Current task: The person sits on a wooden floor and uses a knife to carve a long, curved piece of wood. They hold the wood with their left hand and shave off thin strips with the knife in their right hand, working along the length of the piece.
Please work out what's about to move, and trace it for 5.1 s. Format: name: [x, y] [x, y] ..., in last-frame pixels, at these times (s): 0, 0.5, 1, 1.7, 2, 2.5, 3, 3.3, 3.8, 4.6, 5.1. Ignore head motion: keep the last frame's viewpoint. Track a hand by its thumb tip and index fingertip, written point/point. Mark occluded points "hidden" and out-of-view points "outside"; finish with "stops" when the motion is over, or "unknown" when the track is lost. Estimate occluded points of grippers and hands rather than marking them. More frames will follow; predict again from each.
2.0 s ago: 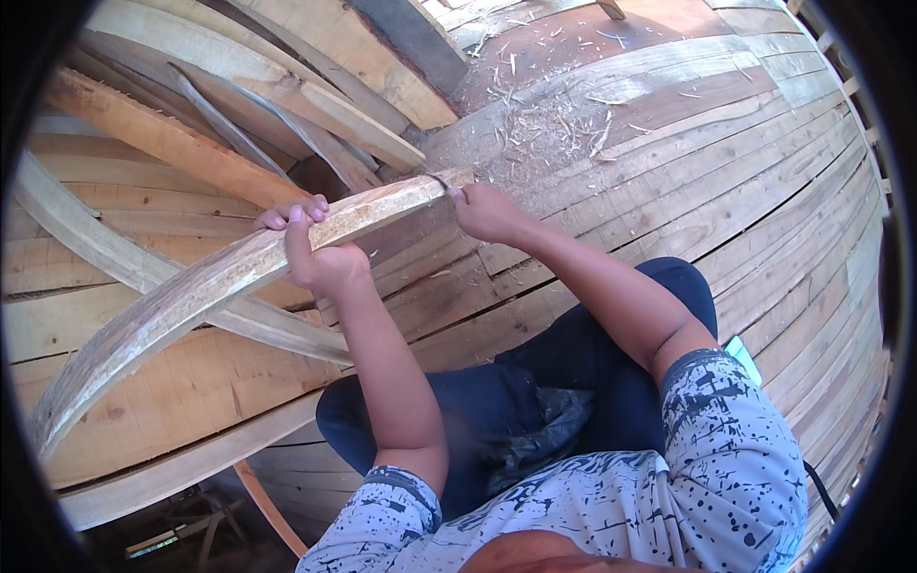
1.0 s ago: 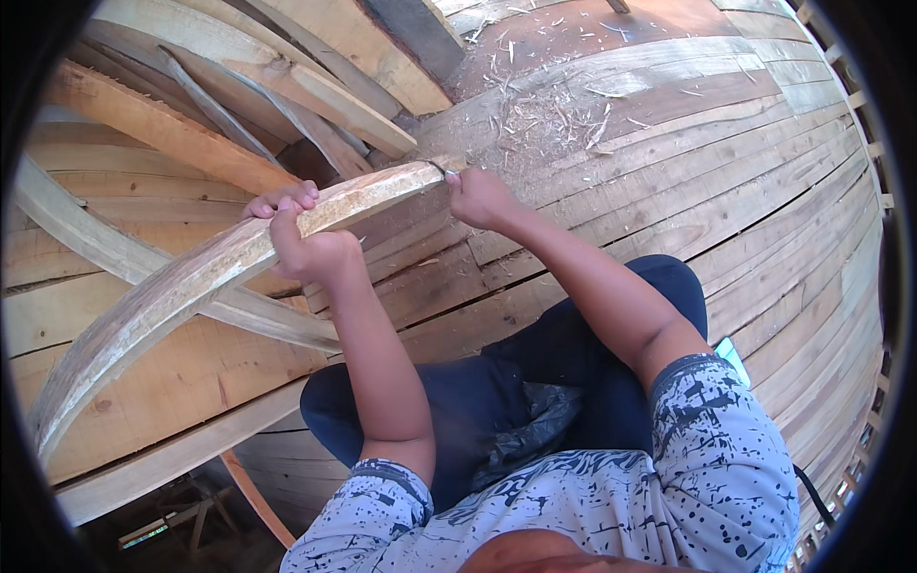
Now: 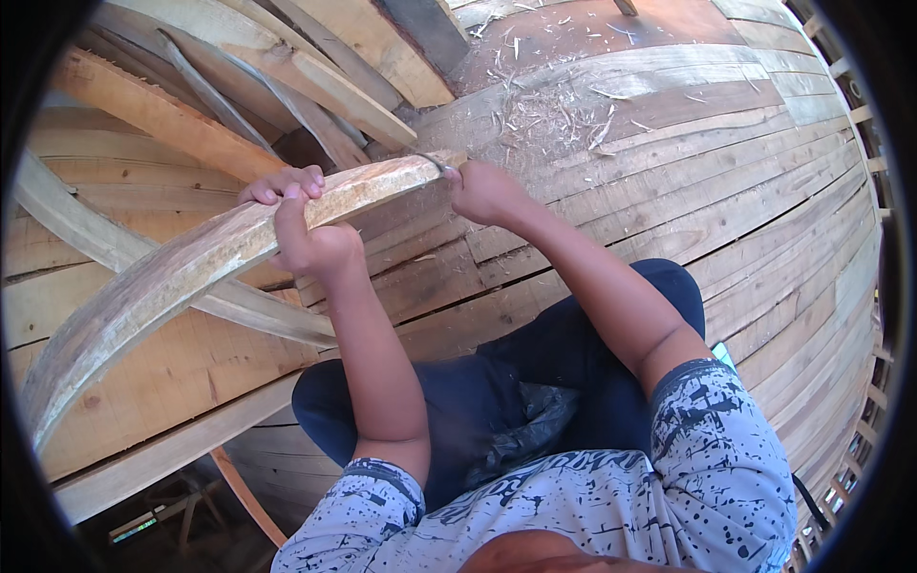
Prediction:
long curved piece of wood: [241, 239] [240, 242] [245, 237] [244, 230] [239, 235] [241, 235] [268, 234] [271, 235] [257, 219] [245, 232] [249, 230]
knife with dark handle: [438, 166] [433, 170] [431, 173] [446, 167] [421, 172] [425, 172] [457, 163] [447, 165] [438, 163] [409, 172] [416, 167]
left hand: [294, 191]/[269, 197] [297, 193]/[270, 198] [308, 192]/[278, 191] [301, 185]/[273, 187] [294, 188]/[269, 193] [295, 190]/[266, 194] [356, 204]/[316, 186] [360, 208]/[323, 188] [329, 191]/[287, 174] [310, 193]/[272, 183] [319, 195]/[278, 185]
right hand: [448, 176]/[463, 190] [451, 175]/[464, 187] [448, 173]/[462, 189] [451, 169]/[465, 188] [429, 174]/[447, 196] [432, 178]/[447, 196] [457, 168]/[468, 185] [454, 167]/[460, 193] [449, 163]/[461, 187] [431, 172]/[444, 193] [433, 168]/[447, 187]

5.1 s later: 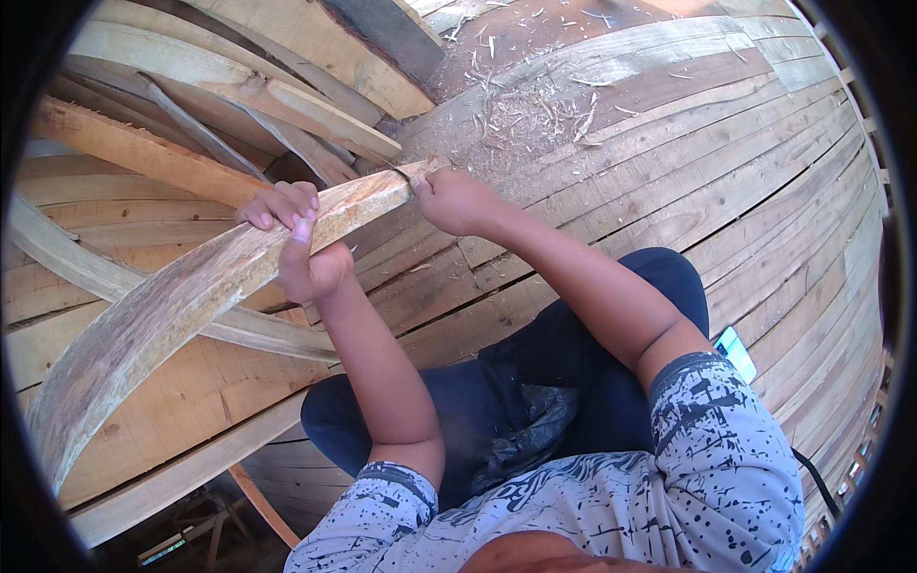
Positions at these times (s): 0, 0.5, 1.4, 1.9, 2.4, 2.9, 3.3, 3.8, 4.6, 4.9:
knife with dark handle: [407, 179] [420, 174] [409, 176] [408, 178] [405, 183] [414, 176] [437, 167] [441, 169] [449, 148] [447, 161]
left hand: [306, 223]/[265, 217] [308, 223]/[267, 214] [277, 228]/[248, 228] [279, 229]/[249, 227] [277, 230]/[250, 230] [283, 228]/[253, 225] [279, 223]/[251, 224] [280, 220]/[252, 219] [276, 226]/[249, 224] [286, 228]/[253, 226]
right hand: [424, 179]/[440, 196] [427, 176]/[446, 196] [422, 179]/[443, 194] [428, 179]/[445, 198] [425, 181]/[441, 198] [430, 177]/[448, 195] [442, 174]/[458, 189] [448, 173]/[463, 186] [460, 153]/[466, 163] [456, 158]/[457, 180]

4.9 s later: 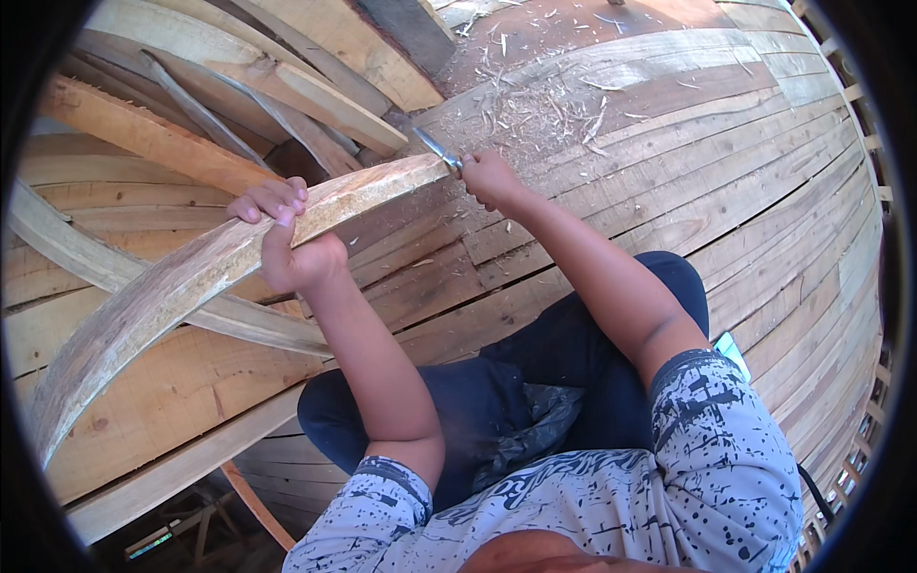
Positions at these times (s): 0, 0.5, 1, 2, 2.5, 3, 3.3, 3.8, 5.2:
long curved piece of wood: [231, 254] [241, 253] [226, 264] [224, 261] [226, 257] [227, 251] [224, 254] [230, 253] [142, 338]
knife with dark handle: [451, 159] [453, 153] [450, 159] [464, 124] [460, 125] [457, 140] [422, 176] [416, 165] [423, 145]
left hand: [287, 217]/[252, 213] [308, 212]/[269, 206] [269, 229]/[237, 225] [270, 229]/[239, 224] [276, 226]/[245, 220] [280, 221]/[249, 215] [278, 222]/[249, 216] [306, 223]/[269, 210] [56, 350]/[41, 322]
right hand: [461, 156]/[461, 178] [455, 152]/[476, 184] [450, 153]/[472, 181] [467, 121]/[488, 163] [459, 122]/[490, 164] [461, 147]/[468, 171] [428, 182]/[441, 186] [426, 183]/[443, 185] [417, 191]/[434, 146]

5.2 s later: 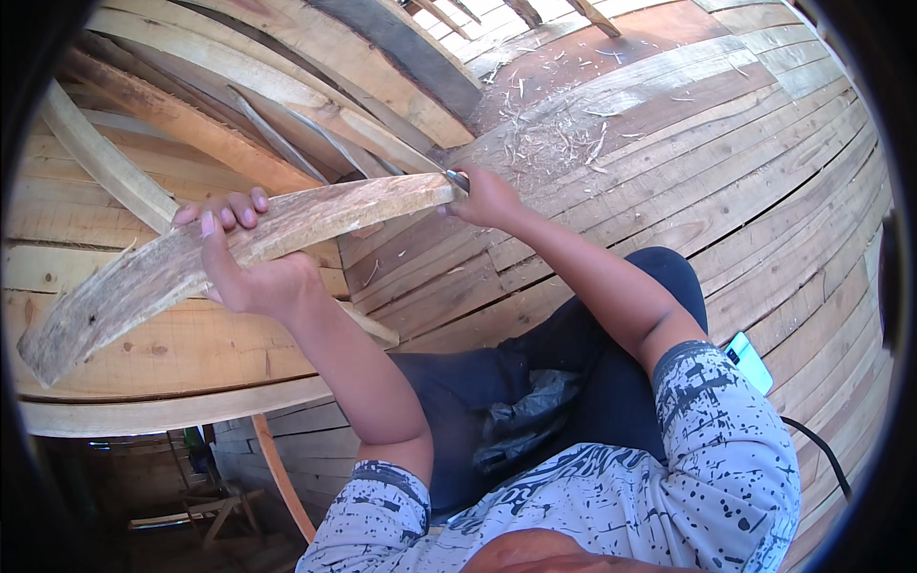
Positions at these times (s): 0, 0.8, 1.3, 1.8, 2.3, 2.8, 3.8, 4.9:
long curved piece of wood: [255, 233] [218, 299] [304, 355] [291, 373] [296, 356] [309, 343] [306, 354] [304, 351]
knife with dark handle: [446, 173] [409, 206] [436, 220] [445, 220] [406, 240] [407, 233] [472, 188] [459, 187]
left hand: [203, 222]/[192, 213] [243, 271]/[213, 266] [330, 336]/[308, 338] [279, 385]/[269, 374] [270, 373]/[258, 370] [300, 347]/[278, 350] [328, 349]/[306, 342] [335, 354]/[305, 350]
right hand: [442, 207]/[456, 175] [419, 222]/[436, 235] [443, 231]/[461, 239] [443, 223]/[455, 239] [421, 246]/[440, 258] [417, 235]/[442, 251] [474, 187]/[479, 208] [464, 188]/[476, 213]

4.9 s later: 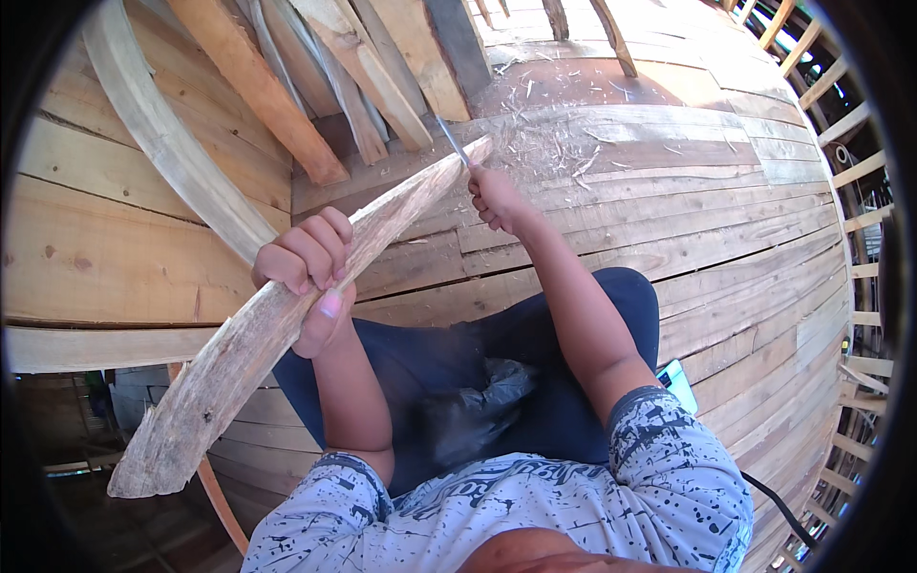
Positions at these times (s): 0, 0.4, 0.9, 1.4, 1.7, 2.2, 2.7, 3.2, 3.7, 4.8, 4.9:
long curved piece of wood: [301, 291] [304, 283] [297, 265] [300, 264] [297, 262] [298, 264] [301, 264] [300, 262] [300, 266] stops
knife with dark handle: [467, 162] [479, 162] [470, 162] [465, 167] [460, 175] [452, 160] [461, 168] [463, 171] [456, 163] [421, 194] [418, 196]
left hand: [343, 302]/[301, 291] [344, 294]/[304, 280] [314, 280]/[280, 272] [297, 294]/[263, 282] [282, 289]/[250, 277] [272, 302]/[241, 291] [279, 302]/[244, 294] [272, 297]/[240, 288] [287, 308]/[251, 296] [286, 289]/[252, 283] [291, 287]/[257, 282]
right hand: [471, 164]/[477, 192] [480, 165]/[483, 191] [475, 168]/[481, 190] [470, 171]/[477, 200] [465, 171]/[476, 195] [459, 164]/[479, 198] [462, 165]/[481, 198] [469, 166]/[470, 191] [460, 163]/[477, 194] [436, 200]/[451, 208] [426, 207]/[441, 217]

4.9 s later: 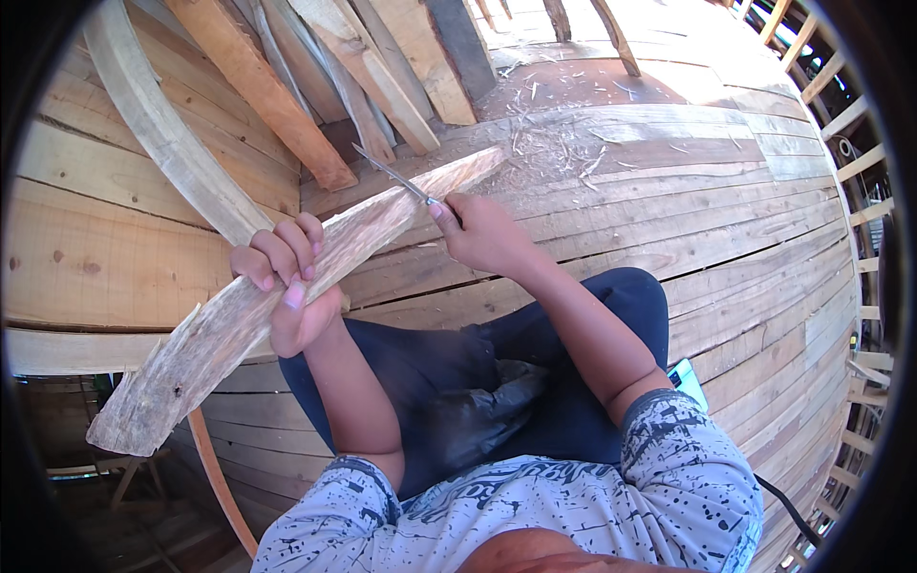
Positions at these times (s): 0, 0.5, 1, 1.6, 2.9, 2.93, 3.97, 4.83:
long curved piece of wood: [304, 272] [312, 286] [310, 288] [282, 88] [396, 35] [394, 38] [402, 289] outside
knife with dark handle: [426, 198] [442, 192] [481, 170] [491, 148] [478, 117] [468, 115] [507, 142] outside
left hand: [300, 289]/[265, 284] [330, 297]/[287, 292] [348, 290]/[309, 284] [367, 34]/[305, 6] outside/[306, 9] outside/[306, 12] [407, 393]/[422, 237] [337, 222]/[346, 172]
right hand: [434, 208]/[448, 217] [447, 194]/[467, 219] [484, 172]/[485, 205] [496, 148]/[472, 175] [490, 126]/[480, 150] [489, 125]/[479, 150] [485, 139]/[499, 164] outside

